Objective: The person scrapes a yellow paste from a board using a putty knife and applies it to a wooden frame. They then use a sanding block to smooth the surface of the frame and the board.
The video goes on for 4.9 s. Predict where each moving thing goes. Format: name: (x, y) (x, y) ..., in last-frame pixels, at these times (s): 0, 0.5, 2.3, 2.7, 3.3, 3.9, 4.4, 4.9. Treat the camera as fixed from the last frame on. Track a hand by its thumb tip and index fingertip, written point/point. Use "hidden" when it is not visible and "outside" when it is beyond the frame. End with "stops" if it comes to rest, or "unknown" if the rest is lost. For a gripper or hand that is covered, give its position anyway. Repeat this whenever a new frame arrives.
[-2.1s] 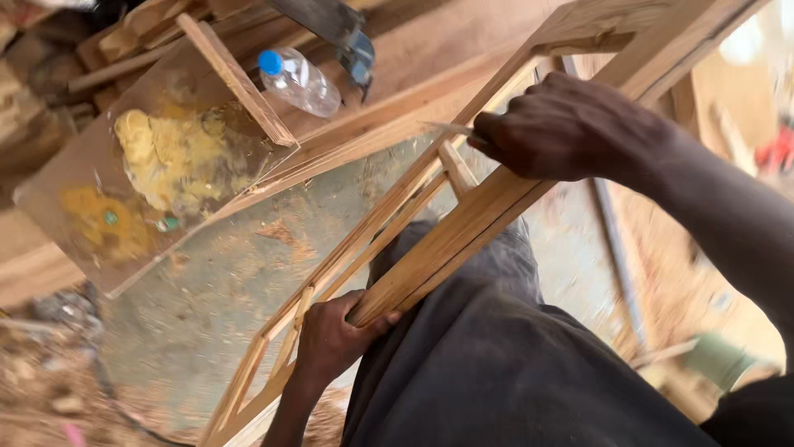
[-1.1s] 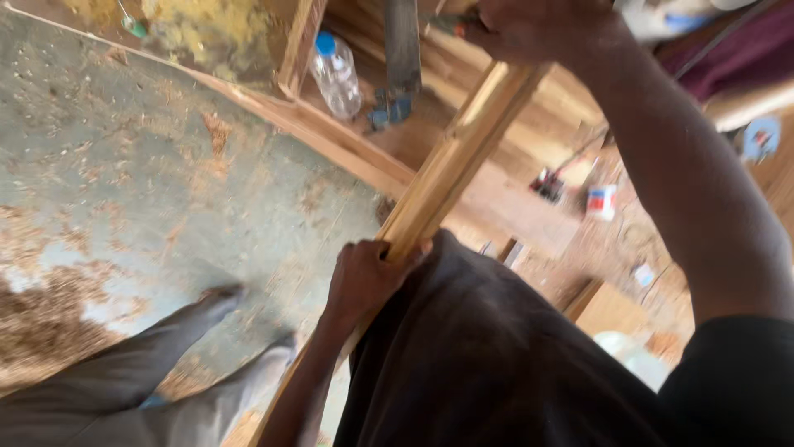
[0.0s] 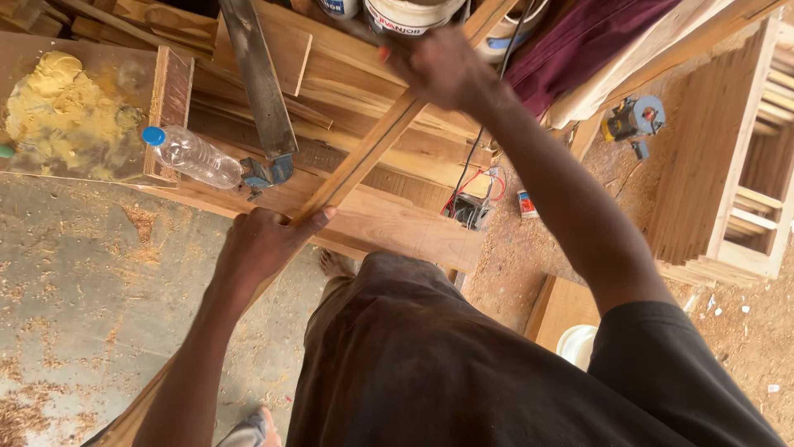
wooden frame: (354, 168) (342, 200) (360, 269) (360, 275) (385, 235) (387, 227) (371, 242) (368, 246)
flat metal putty scraper: (378, 41) (352, 144) (421, 232) (433, 229) (439, 224) (443, 228) (456, 252) (483, 280)
left hand: (334, 218)/(291, 251) (364, 231)/(320, 251) outside outside (220, 432)/(249, 440) (212, 435)/(235, 435) (209, 439)/(241, 432) (224, 445)/(249, 436)
right hand: (386, 56)/(389, 51) (345, 162)/(376, 163) (427, 240)/(419, 224) (432, 242)/(427, 225) (440, 235)/(439, 222) (449, 237)/(448, 230) (455, 261)/(453, 255) (483, 285)/(484, 276)

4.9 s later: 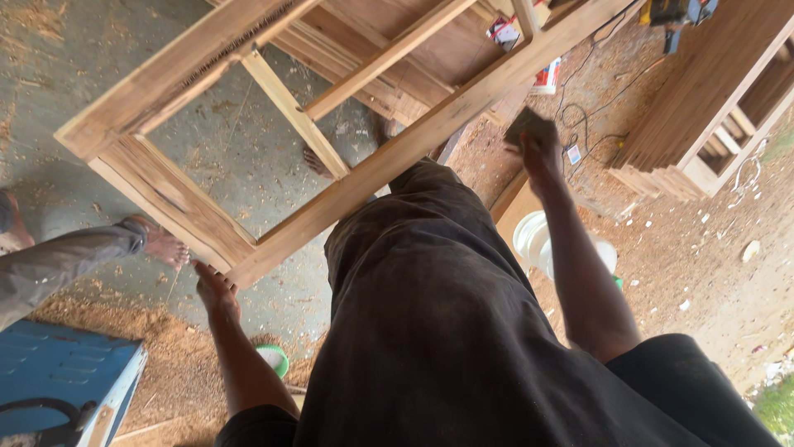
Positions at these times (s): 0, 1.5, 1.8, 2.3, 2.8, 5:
flat metal putty scraper: (526, 127) (402, 228) (412, 261) (335, 281) (209, 247) hidden
left hand: (191, 263)/(217, 259) (335, 332)/(328, 326) (328, 370)/(329, 345) (188, 405)/(224, 383) (9, 347)/(40, 327) outside
right hand: (524, 133)/(528, 122) (411, 232)/(406, 212) (415, 262)/(406, 247) (336, 288)/(337, 270) (205, 254)/(211, 239) unknown

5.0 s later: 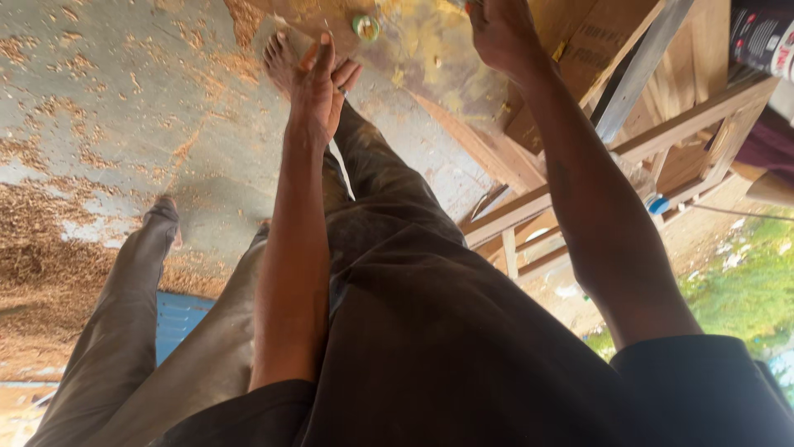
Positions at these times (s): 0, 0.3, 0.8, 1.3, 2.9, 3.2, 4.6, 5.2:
flat metal putty scraper: hidden outside outside outside hidden hidden outside (463, 7)
left hand: (324, 41)/(324, 37) (331, 36)/(328, 37) (331, 35)/(333, 38) (333, 35)/(330, 36) (338, 31)/(336, 37) (338, 32)/(333, 36) (336, 34)/(338, 35) (334, 29)/(346, 43)

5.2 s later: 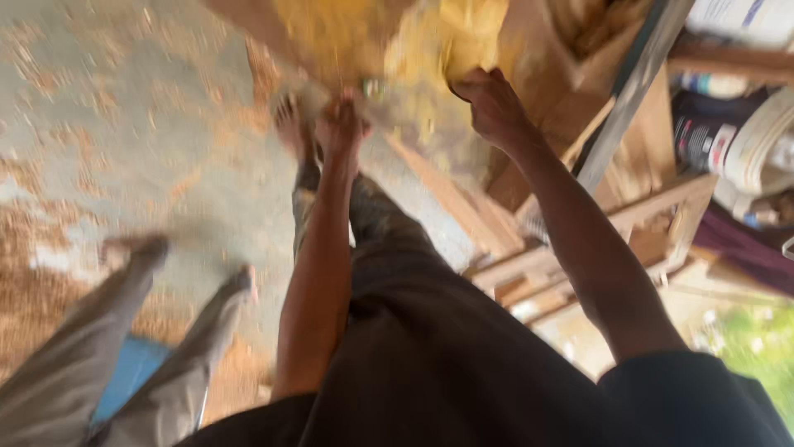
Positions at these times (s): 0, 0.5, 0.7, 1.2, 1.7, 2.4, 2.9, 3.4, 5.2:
flat metal putty scraper: (462, 87) (495, 59) (475, 75) (462, 64) (501, 98) (484, 167) (436, 156) (430, 160) hidden
left hand: (353, 88)/(361, 101) (356, 91)/(353, 100) (355, 90)/(359, 100) (357, 89)/(357, 101) (357, 97)/(355, 102) (349, 72)/(341, 70) (344, 61)/(340, 62) (333, 53)/(327, 58) (342, 64)/(332, 100)
right hand: (480, 104)/(456, 93) (497, 71)/(490, 56) (484, 85)/(470, 72) (470, 76)/(458, 63) (501, 100)/(505, 78) (469, 189)/(490, 166) (416, 160)/(440, 154) (405, 164)/(431, 155) unknown

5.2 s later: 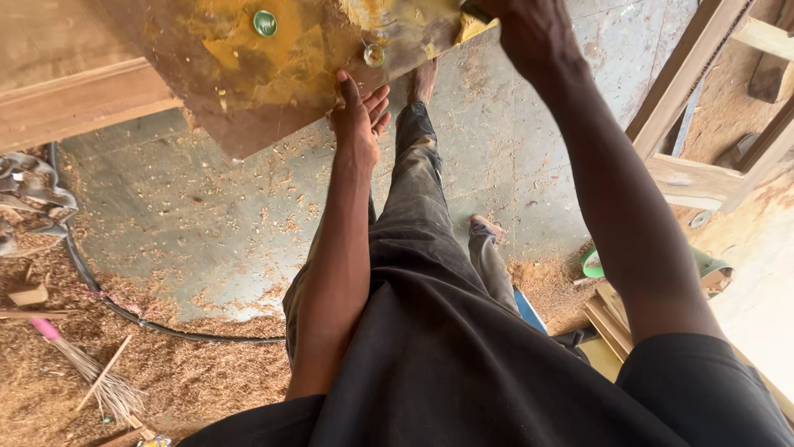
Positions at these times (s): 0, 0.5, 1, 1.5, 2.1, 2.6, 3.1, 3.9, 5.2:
flat metal putty scraper: hidden (514, 26) (493, 57) (514, 19) (500, 22) outside outside outside outside
left hand: (337, 75)/(370, 93) (337, 72)/(358, 86) (339, 81)/(338, 88) (341, 82)/(363, 74) (345, 85)/(369, 82) (347, 85)/(362, 76) (350, 87)/(372, 84) (355, 91)/(365, 81) (343, 87)/(362, 74)

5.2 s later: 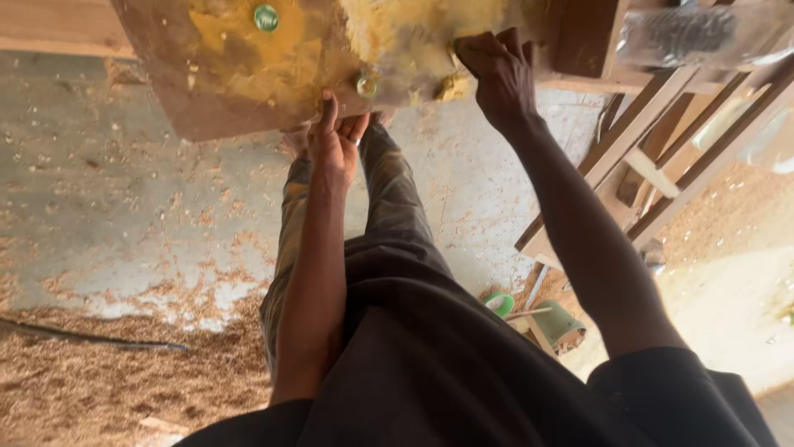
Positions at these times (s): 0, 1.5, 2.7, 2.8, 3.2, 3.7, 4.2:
flat metal putty scraper: (466, 53) (456, 42) (484, 42) (485, 35) (462, 93) (459, 52) (465, 55)
left hand: (322, 96)/(340, 89) (325, 94)/(339, 92) (326, 94)/(344, 99) (325, 95)/(343, 94) (329, 93)/(344, 107) (324, 87)/(340, 94) (331, 90)/(351, 108)
right hand: (491, 47)/(464, 50) (471, 37)/(454, 25) (488, 53)/(485, 39) (487, 43)/(480, 29) (486, 106)/(450, 96) (482, 45)/(451, 40) (489, 60)/(458, 56)

